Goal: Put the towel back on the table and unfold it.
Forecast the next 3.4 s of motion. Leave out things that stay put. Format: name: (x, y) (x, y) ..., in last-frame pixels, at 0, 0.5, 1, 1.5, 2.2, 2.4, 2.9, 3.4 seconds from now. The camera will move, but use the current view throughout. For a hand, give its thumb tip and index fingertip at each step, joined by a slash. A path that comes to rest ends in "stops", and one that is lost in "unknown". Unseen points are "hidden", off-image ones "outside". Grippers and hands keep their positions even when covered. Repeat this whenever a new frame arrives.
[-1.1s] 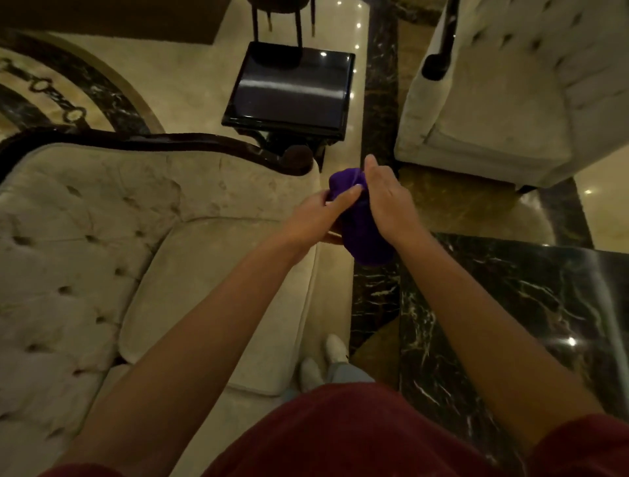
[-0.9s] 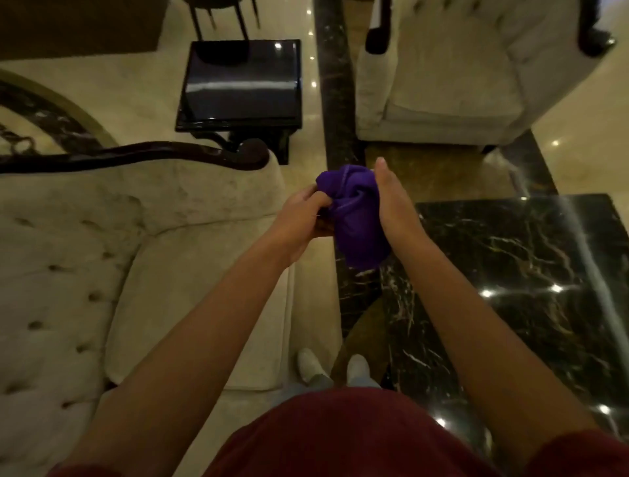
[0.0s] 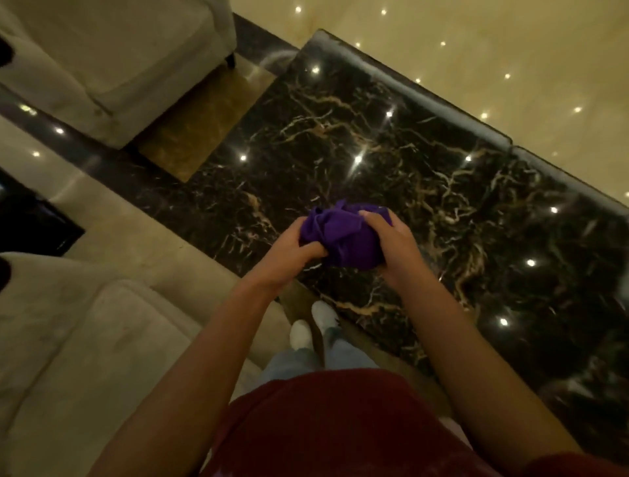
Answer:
purple towel: (345, 235) (415, 320) (514, 372) (555, 413) (511, 372) (521, 370) (500, 358) (503, 347)
left hand: (326, 252)/(326, 225) (427, 306)/(410, 304) (520, 360)/(495, 337) (569, 403)/(545, 374) (530, 351)/(504, 357) (536, 354)/(507, 359) (502, 332)/(505, 334) (502, 326)/(499, 327)
right hand: (356, 215)/(355, 209) (425, 293)/(431, 285) (544, 363)/(539, 354) (613, 418)/(545, 394) (541, 369)/(526, 369) (541, 366)/(513, 357) (512, 360)/(505, 352) (517, 354)/(499, 354)

